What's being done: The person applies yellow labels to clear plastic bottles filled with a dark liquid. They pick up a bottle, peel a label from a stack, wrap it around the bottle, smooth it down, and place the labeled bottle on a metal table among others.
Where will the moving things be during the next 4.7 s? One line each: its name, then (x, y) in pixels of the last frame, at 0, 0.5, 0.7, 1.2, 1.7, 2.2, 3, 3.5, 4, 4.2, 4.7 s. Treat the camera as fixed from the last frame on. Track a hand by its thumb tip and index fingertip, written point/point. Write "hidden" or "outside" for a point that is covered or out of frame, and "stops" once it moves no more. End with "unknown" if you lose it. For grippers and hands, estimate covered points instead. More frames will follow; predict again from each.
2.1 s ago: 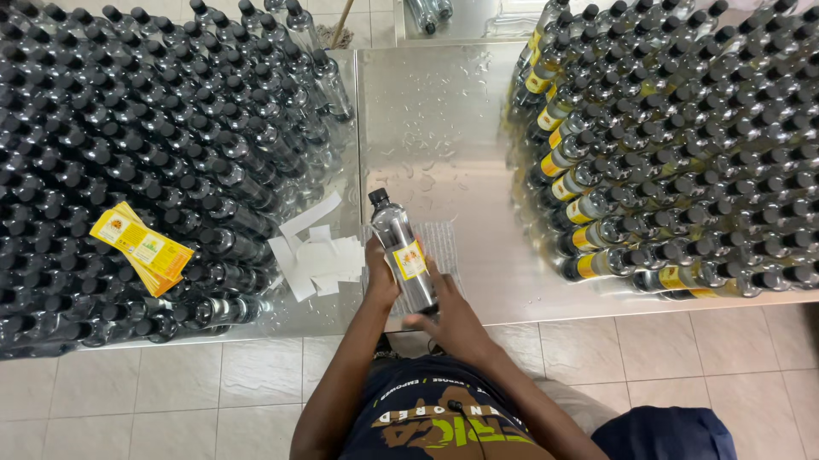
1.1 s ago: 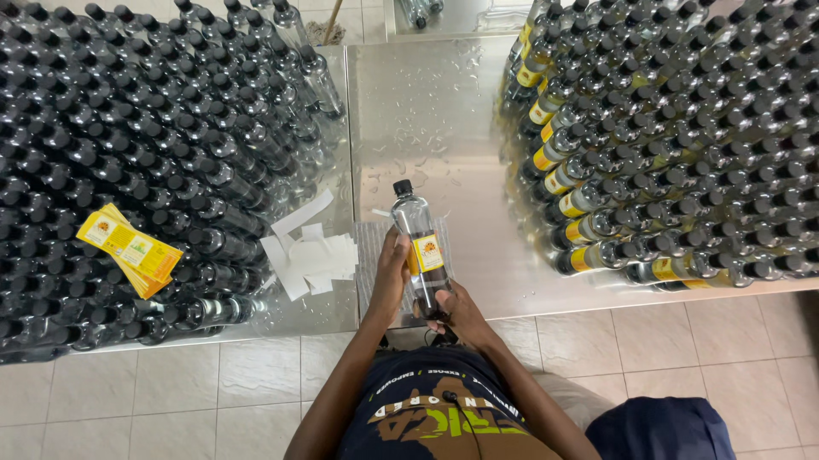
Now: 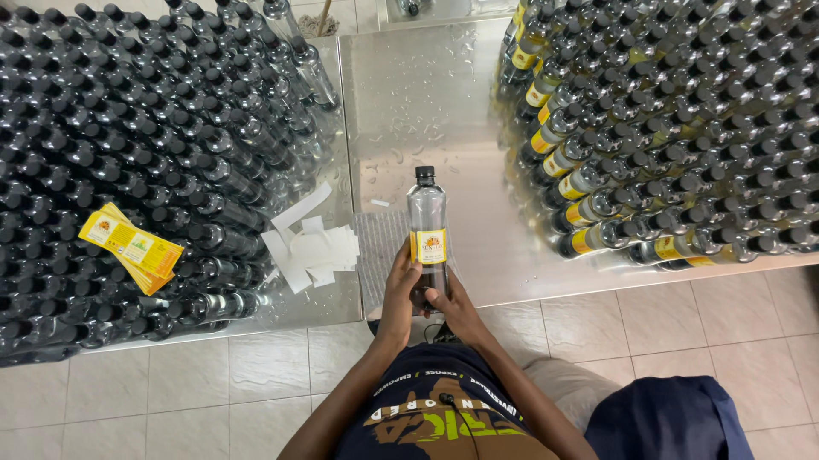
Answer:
clear plastic bottle with black cap: (429, 239) (427, 241) (429, 241) (428, 242) (445, 234) (429, 241) (465, 251) (609, 293) (650, 259) stops
left hand: (416, 260)/(409, 238) (410, 253)/(407, 237) (412, 251)/(394, 225) (406, 246)/(388, 218) (425, 278)/(399, 233) (412, 235)/(401, 211) (462, 303)/(444, 236) (483, 341)/(479, 346) (479, 355)/(483, 358) (472, 356)/(476, 359) (409, 332)/(419, 329)
right hand: (426, 285)/(419, 276) (419, 292)/(421, 261) (417, 293)/(420, 260) (418, 293)/(422, 262) (433, 283)/(425, 270) (426, 289)/(409, 272) (449, 306)/(440, 276) (568, 295)/(598, 286) (599, 266)/(642, 265) (604, 273)/(658, 285) (434, 242)/(433, 230)

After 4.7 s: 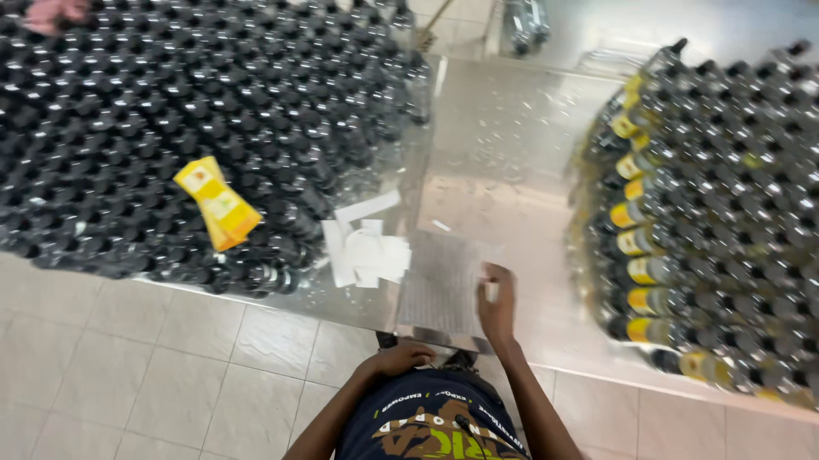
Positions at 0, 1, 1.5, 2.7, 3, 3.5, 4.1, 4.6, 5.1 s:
clear plastic bottle with black cap: hidden (388, 242) (447, 277) (471, 284) stops
yellow label: hidden hidden (213, 193) (487, 266) (480, 271) (478, 271) (507, 265) (509, 267) (484, 271)
white label backing paper: hidden hidden hidden (487, 266) (480, 271) (478, 271) (507, 265) (509, 267) (484, 271)
left hand: (430, 358)/(439, 357) (232, 227)/(236, 213) (191, 212)/(185, 199) (479, 267)/(478, 257) (469, 269)/(470, 260) (464, 262)/(471, 257) (506, 301)/(489, 261) (480, 272)/(481, 266) (471, 271)/(474, 264)
right hand: (484, 279)/(487, 267) (398, 249)/(415, 238) (442, 266)/(459, 279) (478, 280)/(493, 255) (473, 280)/(486, 257) (469, 283)/(484, 256) (534, 260)/(535, 253) (473, 279)/(484, 256) (480, 282)/(488, 260)

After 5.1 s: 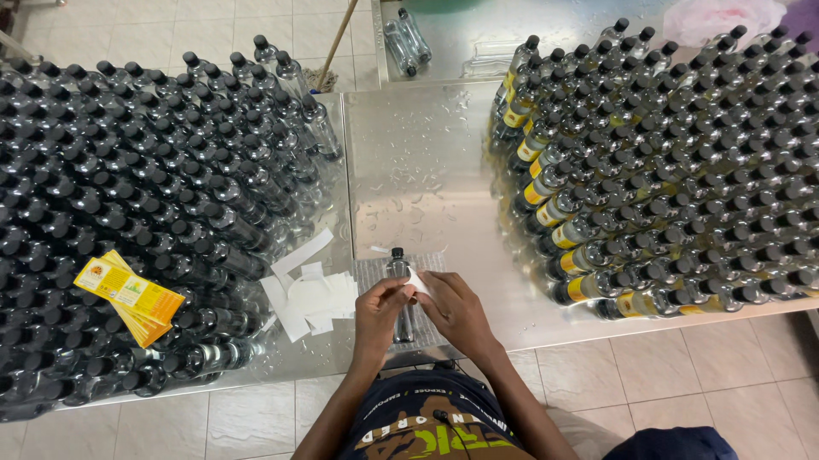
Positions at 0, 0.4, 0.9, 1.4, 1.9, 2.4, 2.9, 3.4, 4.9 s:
yellow label: (420, 284) (429, 299) (421, 285) (418, 306) (427, 276) (426, 290) (413, 286) (432, 253) (397, 260)
white label backing paper: (420, 284) (422, 286) (384, 274) (414, 303) (424, 276) (418, 282) (390, 282) (305, 295) (300, 295)
left hand: (408, 288)/(411, 280) (417, 289)/(422, 285) (359, 278)/(358, 268) (409, 291)/(404, 273) (396, 304)/(415, 287) (415, 286)/(420, 270) (372, 266)/(383, 261) (262, 306)/(262, 300) (387, 260)/(385, 258)
right hand: (418, 296)/(420, 273) (428, 289)/(424, 283) (443, 292)/(438, 296) (424, 292)/(421, 282) (444, 271)/(436, 269) (429, 284)/(423, 278) (428, 276)/(421, 276) (460, 250)/(454, 250) (405, 311)/(400, 308)

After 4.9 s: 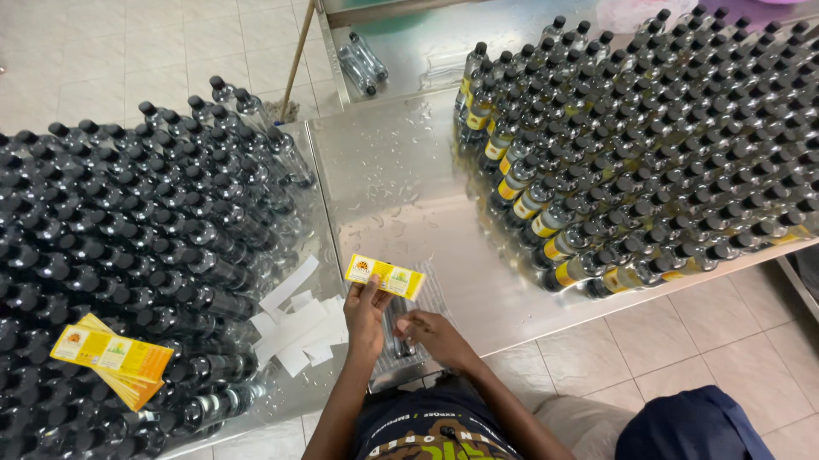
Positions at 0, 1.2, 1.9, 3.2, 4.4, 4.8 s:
clear plastic bottle with black cap: (401, 318) (394, 313) (394, 313) (394, 313) (398, 310) (376, 304)
yellow label: (385, 276) (392, 312) (397, 312) (398, 312) (402, 303) (392, 294)
left hand: (376, 277)/(373, 275) (385, 310)/(377, 315) (390, 310)/(384, 315) (389, 310)/(385, 319) (380, 328)/(382, 321) (328, 284)/(345, 267)
right hand: (401, 325)/(396, 322) (400, 310)/(412, 311) (399, 311)/(411, 312) (400, 309)/(413, 310) (397, 333)/(436, 307) (408, 341)/(414, 292)

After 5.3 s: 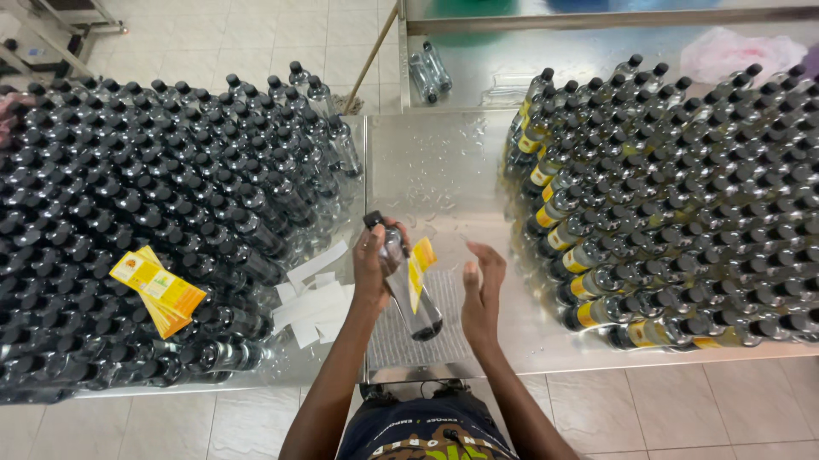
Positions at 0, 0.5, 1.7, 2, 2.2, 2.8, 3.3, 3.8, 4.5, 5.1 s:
clear plastic bottle with black cap: (406, 279) (449, 266) (444, 241) (432, 244) (430, 237) (447, 247) (459, 266) (405, 257) (407, 275) (412, 272)
yellow label: (418, 272) (445, 281) (452, 248) (442, 252) (439, 230) (458, 247) (444, 302) (401, 270) (412, 289) (417, 286)
left hand: (381, 226)/(393, 223) (448, 210)/(447, 203) (449, 209)/(436, 190) (410, 197)/(409, 183) (410, 198)/(411, 186) (415, 195)/(419, 184) (385, 218)/(404, 212) (362, 215)/(402, 224) (379, 234)/(412, 236) (370, 241)/(393, 224)
right hand: (470, 264)/(469, 244) (460, 223)/(450, 194) (444, 273)/(496, 200) (424, 299)/(459, 237) (428, 279)/(436, 245) (453, 291)/(483, 257) (485, 337)/(453, 292) (401, 319)/(431, 266) (404, 330)/(417, 289) (403, 328)/(427, 284)

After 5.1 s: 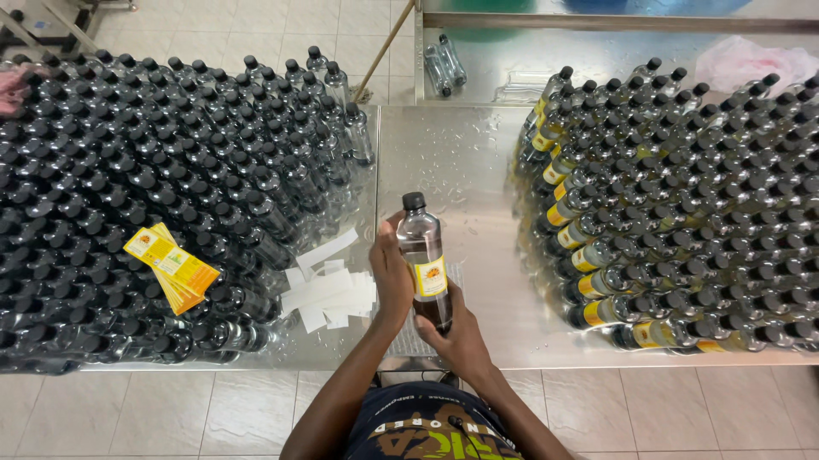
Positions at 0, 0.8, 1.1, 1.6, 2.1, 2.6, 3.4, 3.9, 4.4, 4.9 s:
clear plastic bottle with black cap: (426, 263) (438, 269) (440, 268) (447, 268) (454, 267) (526, 295) (569, 342) (627, 339) stops
yellow label: (430, 277) (442, 277) (446, 280) (444, 276) (453, 274) (517, 302) (558, 342) (616, 340) stops
left hand: (388, 231)/(409, 215) (420, 258)/(405, 221) (427, 261)/(413, 221) (459, 277)/(419, 226) (467, 291)/(427, 232) (476, 342)/(464, 283) (448, 330)/(447, 309) (449, 330)/(450, 308) (446, 337)/(449, 320) (448, 332)/(450, 317)
right hand: (415, 318)/(439, 277) (429, 316)/(438, 281) (429, 325)/(445, 286) (441, 319)/(445, 284) (452, 312)/(449, 290) (501, 304)/(524, 300) (541, 336)/(578, 347) (597, 349)/(629, 347) (637, 293)/(663, 302) (619, 316)/(635, 296)

